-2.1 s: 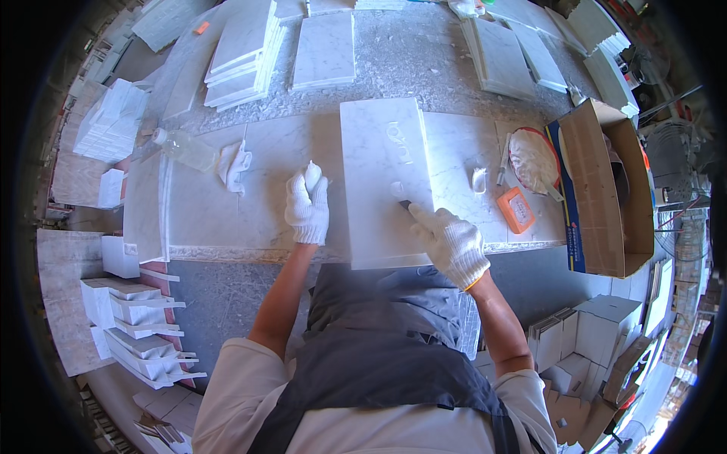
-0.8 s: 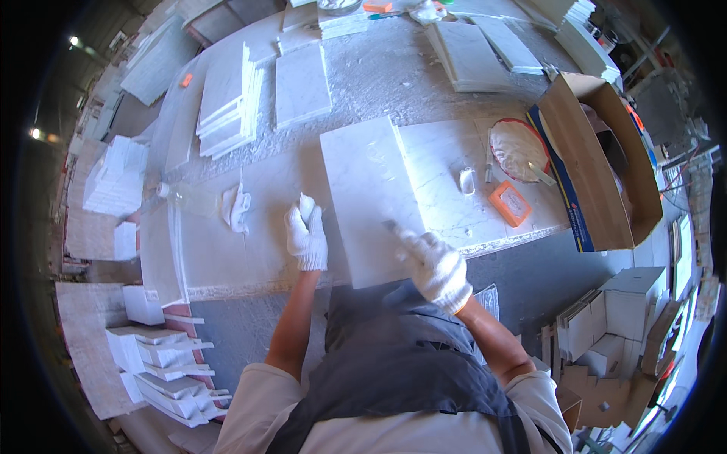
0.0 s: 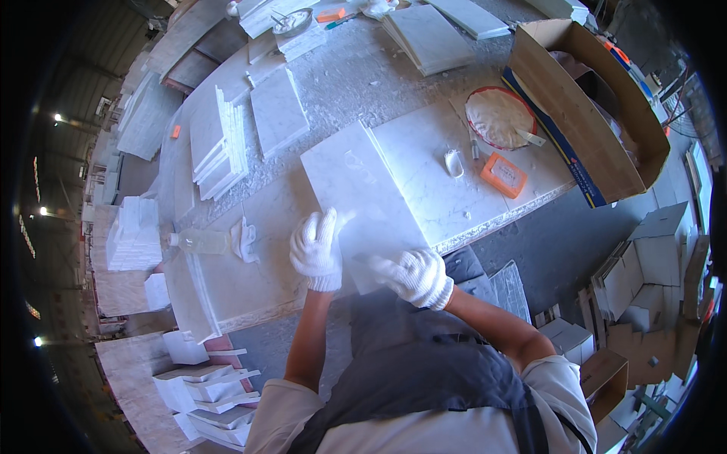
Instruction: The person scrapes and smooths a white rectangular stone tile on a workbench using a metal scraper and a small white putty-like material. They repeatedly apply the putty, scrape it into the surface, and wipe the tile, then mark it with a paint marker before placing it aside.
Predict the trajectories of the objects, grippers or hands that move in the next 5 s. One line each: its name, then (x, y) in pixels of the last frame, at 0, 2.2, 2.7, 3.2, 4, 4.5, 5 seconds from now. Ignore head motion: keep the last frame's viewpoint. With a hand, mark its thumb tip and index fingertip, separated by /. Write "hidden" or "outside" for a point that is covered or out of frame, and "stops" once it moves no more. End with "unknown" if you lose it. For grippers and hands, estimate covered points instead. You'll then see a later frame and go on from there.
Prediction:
flat metal scraper blade: (363, 260) (371, 261) (384, 258) (386, 248) (385, 251) (385, 255) (379, 261)
small white squeeze bottle: (319, 224) (315, 222) (278, 234) stops
left hand: (332, 226)/(329, 211) (323, 223)/(311, 213) (290, 231)/(278, 229) (298, 228)/(275, 228) (296, 230)/(267, 233) (308, 256)/(291, 257) (306, 258)/(298, 257)
right hand: (380, 275)/(366, 256) (383, 278)/(373, 257) (389, 273)/(382, 257) (393, 267)/(386, 251) (390, 268)/(382, 249) (389, 271)/(380, 254) (389, 278)/(378, 261)

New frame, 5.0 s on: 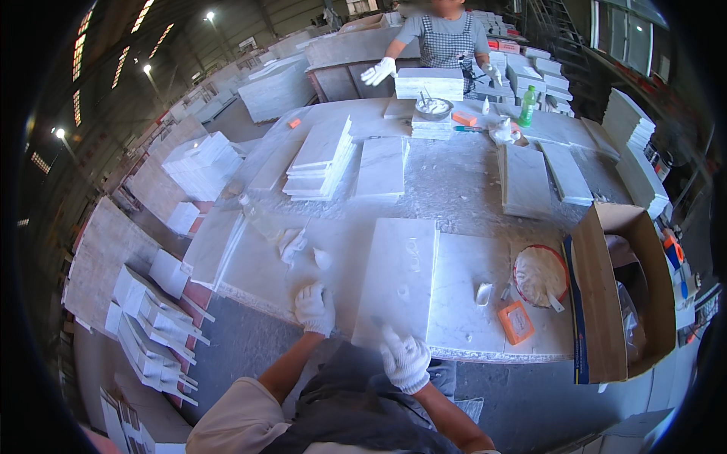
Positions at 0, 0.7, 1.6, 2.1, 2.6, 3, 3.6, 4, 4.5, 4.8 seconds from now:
flat metal scraper blade: (383, 328) (382, 330) (394, 348) (427, 342) (447, 330) (482, 328) (479, 324) (465, 314) (458, 310) (454, 301)
left hand: (328, 291)/(323, 286) (328, 292)/(326, 288) (397, 249)/(391, 233) (420, 241)/(416, 224) (427, 257)/(421, 230) (410, 333)/(431, 304) (400, 224)/(391, 213) (405, 246)/(402, 226) (395, 233)/(389, 220) (403, 231)/(396, 217)
right hand: (380, 345)/(383, 326) (387, 347)/(386, 328) (394, 366)/(390, 357) (423, 357)/(421, 353) (447, 346)/(442, 343) (473, 344)/(465, 344) (472, 345)/(467, 343) (459, 337)/(463, 328) (451, 331)/(468, 312) (448, 321)/(464, 300)

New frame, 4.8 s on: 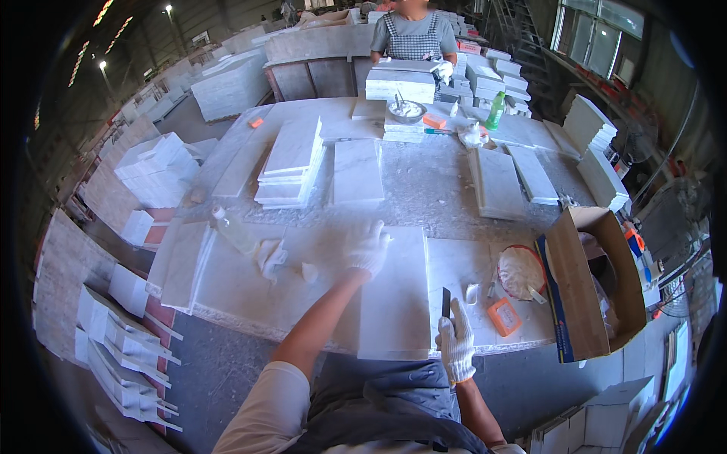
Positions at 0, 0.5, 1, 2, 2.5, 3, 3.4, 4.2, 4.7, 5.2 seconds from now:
flat metal scraper blade: (446, 303) (419, 254) (416, 254) (411, 257) (409, 254) (398, 250) (394, 252) (419, 282) (417, 306) (405, 301)
right hand: (444, 322)/(455, 301) (415, 269)/(425, 249) (411, 268)/(422, 249) (407, 275)/(416, 255) (404, 274)/(414, 256) (400, 269)/(404, 253) (396, 270)/(399, 253) (413, 298)/(419, 275) (412, 322)/(420, 298) (404, 322)/(409, 298)

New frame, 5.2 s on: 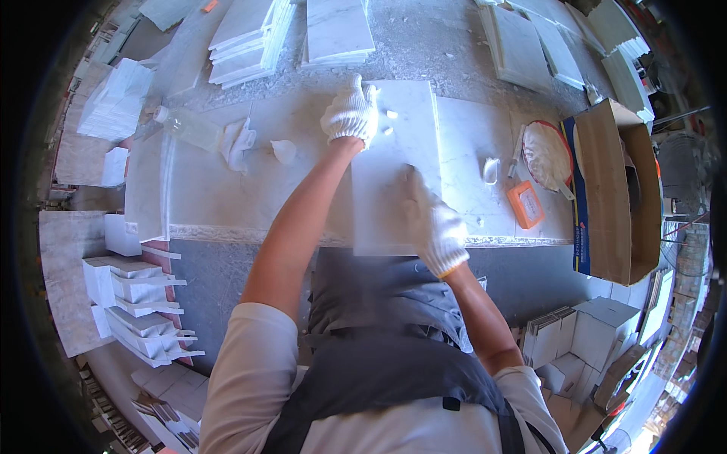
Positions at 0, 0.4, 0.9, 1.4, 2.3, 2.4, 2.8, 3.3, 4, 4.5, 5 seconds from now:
flat metal scraper blade: (409, 177) (423, 183) (427, 155) (425, 130) (411, 100) (413, 97) (400, 121) (369, 250) (453, 250) (493, 235) (481, 239)
left hand: (374, 88)/(356, 80) (374, 87)/(356, 81) (373, 88)/(355, 81) (372, 88)/(356, 81) (369, 90)/(355, 82) (369, 89)/(356, 81) (369, 89)/(354, 83) (371, 91)/(351, 80) (383, 103)/(368, 73) (431, 315)/(440, 296) (414, 228)/(419, 193)
right hand: (409, 205)/(415, 173) (415, 208)/(417, 174) (422, 180)/(429, 148) (419, 151)/(428, 127) (406, 131)/(401, 98) (412, 124)/(403, 98) (403, 149)/(393, 126) (387, 274)/(382, 242) (452, 276)/(463, 249) (481, 263)/(496, 240) (473, 264)/(486, 241)

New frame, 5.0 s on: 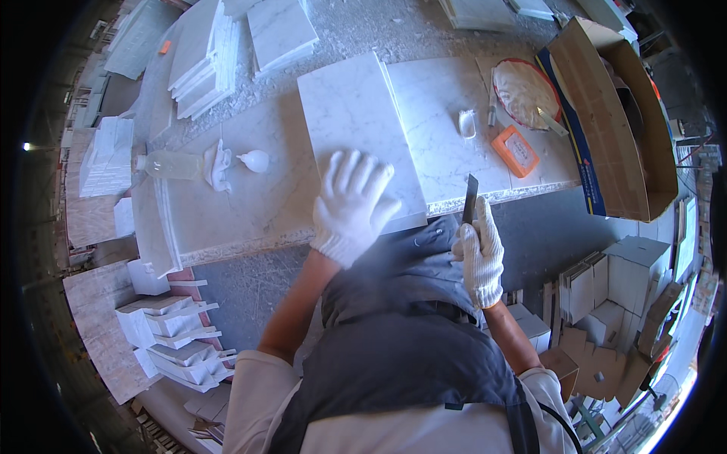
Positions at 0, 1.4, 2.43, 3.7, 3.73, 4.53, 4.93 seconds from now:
flat metal scraper blade: (470, 199) (418, 222) (521, 113) (409, 154) (406, 154) (430, 150) (398, 135)
left hand: (395, 203)/(390, 167) (420, 235)/(413, 232) (381, 211)/(378, 193) (384, 211)/(382, 199) (383, 211)/(382, 199) (387, 214)/(384, 202) (390, 216)/(383, 201)
right hand: (467, 228)/(478, 200) (419, 257)/(421, 212) (531, 123)/(531, 117) (439, 164)/(433, 155) (433, 165)/(428, 155) (429, 183)/(424, 166) (400, 164)/(401, 151)

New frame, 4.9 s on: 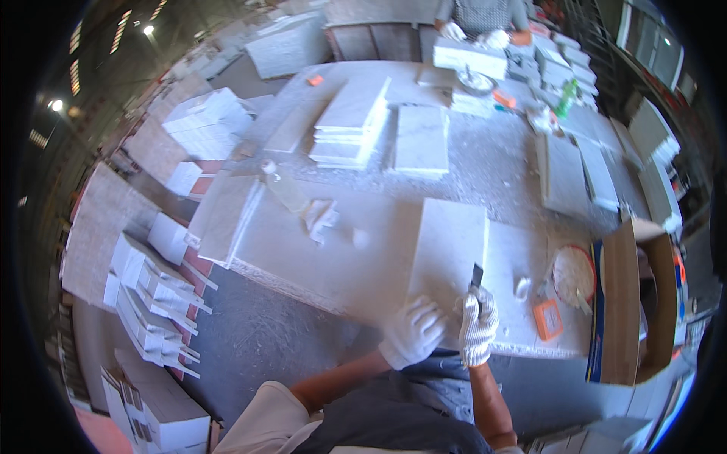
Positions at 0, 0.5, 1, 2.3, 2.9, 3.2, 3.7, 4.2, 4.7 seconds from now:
flat metal scraper blade: (476, 278) (478, 282) (480, 281) (481, 283) (475, 284) (468, 286) (465, 286) stops
right hand: (468, 299)/(472, 290) (472, 300)/(473, 291) (476, 299)/(476, 291) (474, 300)/(473, 296) (469, 303)/(472, 297) (465, 303)/(466, 298) stops

